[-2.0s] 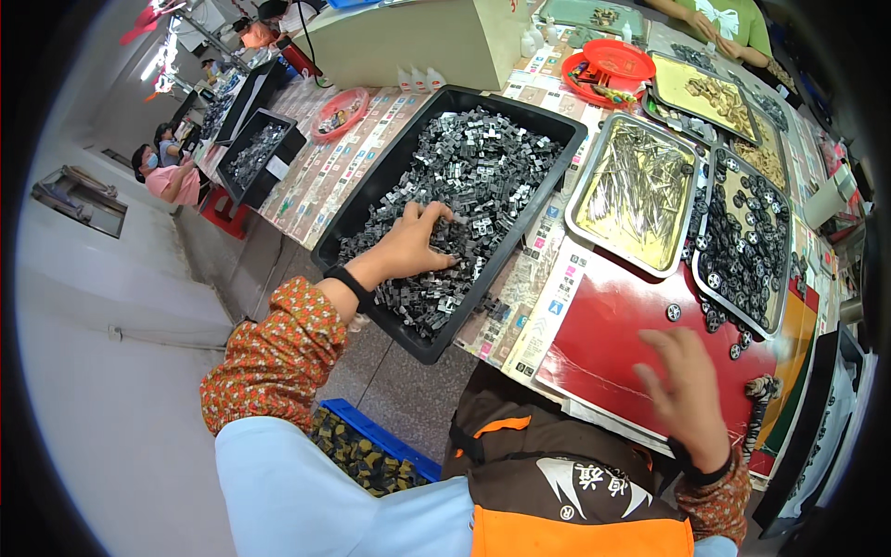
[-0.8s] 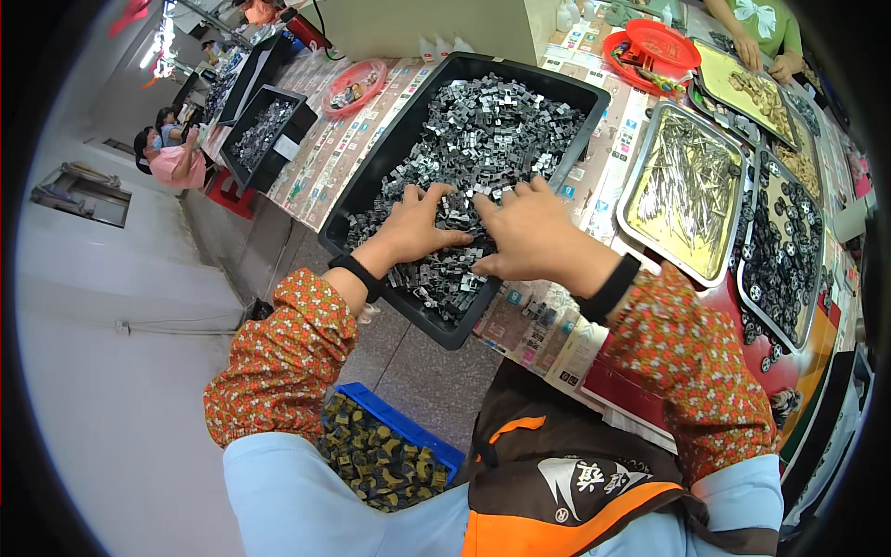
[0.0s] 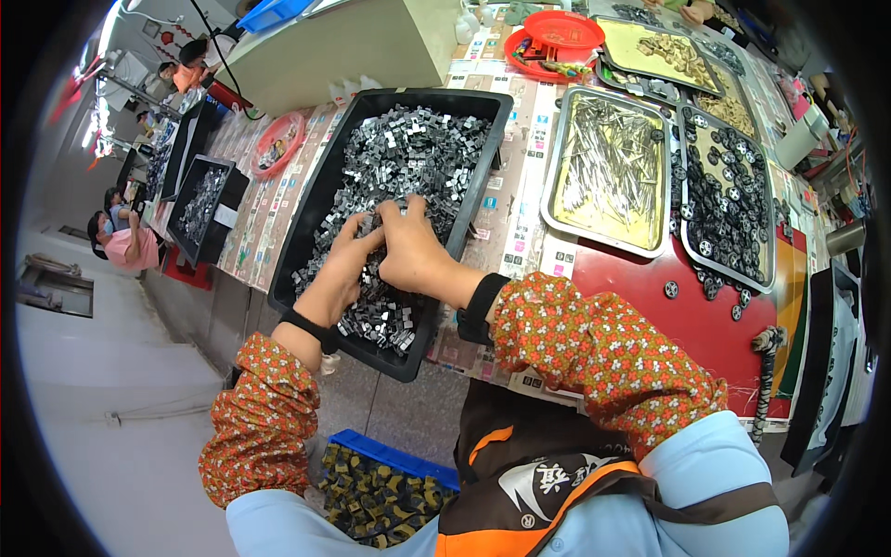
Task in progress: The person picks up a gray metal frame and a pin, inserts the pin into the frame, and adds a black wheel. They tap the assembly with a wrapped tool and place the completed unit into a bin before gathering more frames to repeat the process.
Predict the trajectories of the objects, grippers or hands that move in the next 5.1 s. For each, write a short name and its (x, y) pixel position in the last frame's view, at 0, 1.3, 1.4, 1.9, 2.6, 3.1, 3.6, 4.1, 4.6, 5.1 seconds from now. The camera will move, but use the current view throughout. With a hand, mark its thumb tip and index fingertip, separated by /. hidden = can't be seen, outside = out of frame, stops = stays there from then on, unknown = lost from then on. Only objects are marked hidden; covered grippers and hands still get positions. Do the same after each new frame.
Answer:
bunch of gray metal frames: (376, 237) (591, 286) (586, 287) stops
gray metal frame: hidden hidden hidden hidden hidden (635, 301) (646, 334) (643, 345) (646, 359) (631, 369)
thin metal pin: hidden hidden hidden hidden hidden (684, 321) (678, 351) (678, 355) (664, 374) (662, 384)
left hand: (388, 223)/(383, 219) (574, 275)/(565, 233) (563, 273)/(558, 232) (560, 288)/(555, 249) (617, 324)/(621, 297) (622, 303)/(634, 286) (645, 337)/(653, 337) (641, 348)/(652, 348) (651, 363)/(655, 360) (623, 371)/(652, 349)
right hand: (391, 259)/(384, 215) (612, 320)/(615, 274) (634, 318)/(633, 288) (632, 213)/(636, 214) (648, 219)/(649, 211) (693, 334)/(690, 325) (690, 363)/(693, 357) (690, 368)/(694, 364) (675, 381)/(677, 375) (671, 388)/(668, 392)

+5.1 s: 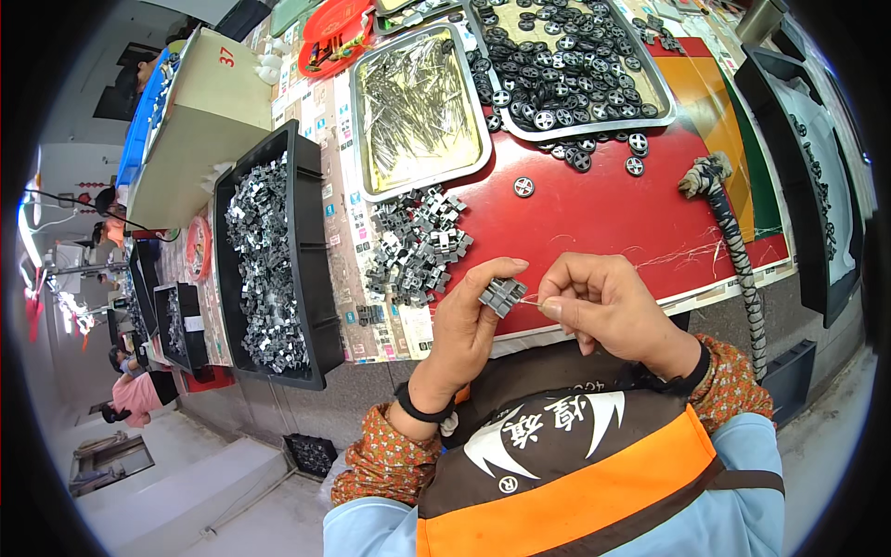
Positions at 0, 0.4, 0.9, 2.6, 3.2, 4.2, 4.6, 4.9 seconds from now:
gray metal frame: (501, 295) (511, 297) (509, 296) (537, 306) (542, 309) (490, 268) (520, 260) (536, 239)
thin metal pin: (529, 302) (535, 296) (532, 301) (554, 311) (553, 317) (504, 276) hidden hidden
black wheel with silver spokes: (523, 187) (523, 187) (523, 187) (523, 187) (523, 187) (523, 187) (549, 247) (549, 247)
left hand: (498, 300)/(514, 265) (513, 313)/(527, 257) (514, 312)/(512, 259) (533, 322)/(529, 271) (542, 327)/(539, 281) (491, 281)/(475, 242) (519, 272)/(512, 263) (535, 255)/(524, 250)
right hand: (543, 302)/(547, 306) (548, 306)/(553, 302) (553, 305)/(554, 299) (561, 310)/(566, 311) (559, 315)/(564, 319) (536, 186)/(524, 179) (568, 253)/(554, 231) (571, 260)/(567, 235)

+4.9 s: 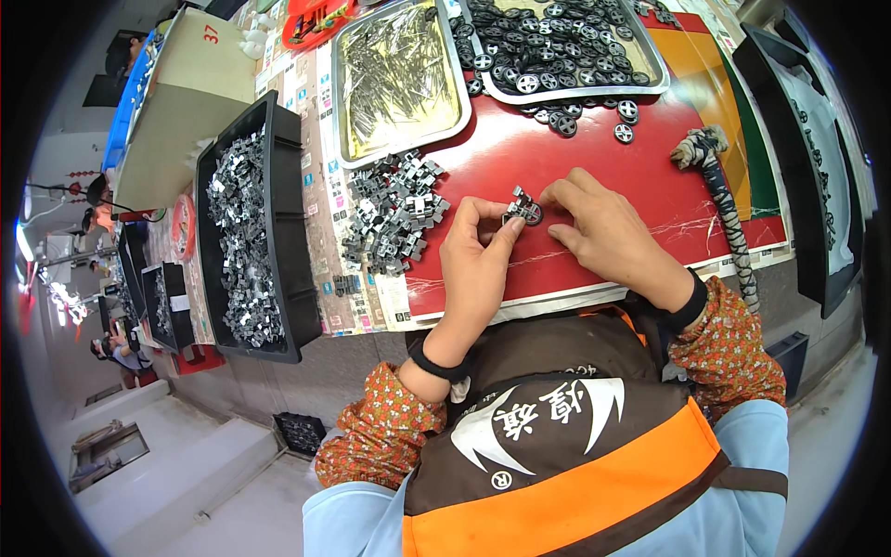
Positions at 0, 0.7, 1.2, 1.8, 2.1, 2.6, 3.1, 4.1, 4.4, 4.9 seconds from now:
left hand: (518, 223)/(506, 218) (516, 216)/(507, 211) (519, 220)/(509, 214) (519, 220)/(507, 215) (516, 219)/(503, 215) (518, 213)/(507, 209) (520, 214)/(512, 205) (520, 219)/(512, 214) (521, 221)/(514, 214) (527, 218)/(523, 208)
right hand: (556, 229)/(552, 203) (556, 233)/(556, 209) (556, 231)/(554, 208) (544, 227)/(549, 206) (549, 217)/(548, 199) (523, 200)/(521, 194) (524, 199)/(538, 200) (536, 215)/(520, 211) (539, 219)/(516, 213) (565, 194)/(559, 177)

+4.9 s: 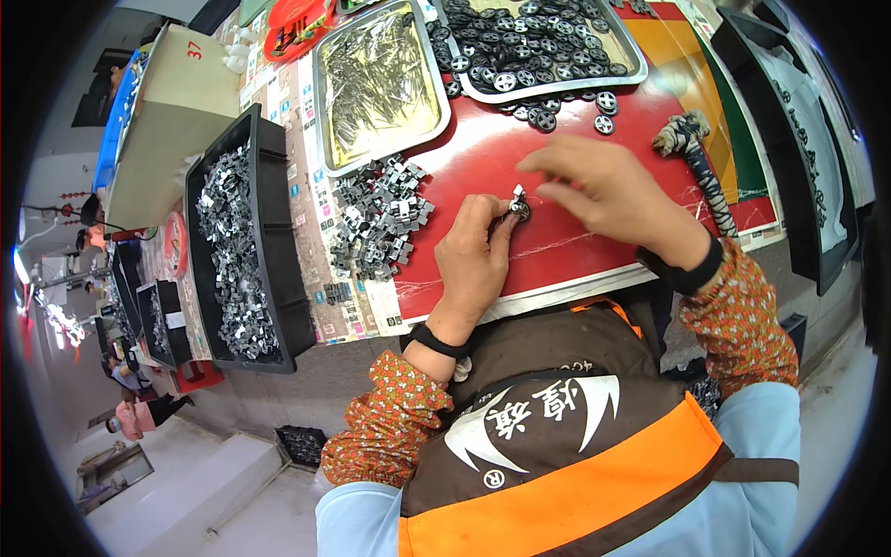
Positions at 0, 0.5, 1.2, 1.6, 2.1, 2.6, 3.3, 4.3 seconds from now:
gray metal frame: (517, 203) (517, 202) (521, 198) (528, 197) (526, 197) (529, 200) stops
black wheel with silver spokes: (603, 125) (603, 125) (537, 182) (531, 191) (520, 196) (530, 211) (557, 252) (538, 185)
left hand: (508, 216)/(504, 207) (511, 217)/(505, 212) (518, 213)/(509, 210) (523, 210)/(513, 205) (523, 211)/(510, 206) (518, 215)/(513, 208) (524, 214)/(514, 212) (528, 209)/(516, 202)
right hand: (544, 189)/(537, 172) (631, 134)/(626, 115) (551, 186)/(553, 174) (553, 196)/(545, 184) (549, 205)/(529, 193) (565, 220)/(549, 215) (580, 257)/(567, 237) (555, 190)/(545, 178)

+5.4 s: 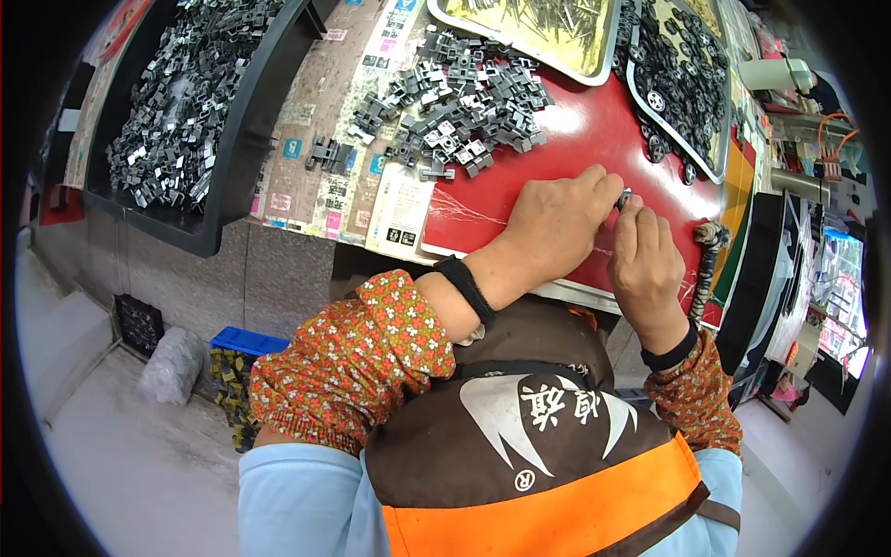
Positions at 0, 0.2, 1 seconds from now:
right hand: (629, 218)/(634, 197) (626, 219)/(631, 201) (698, 278)/(710, 274)

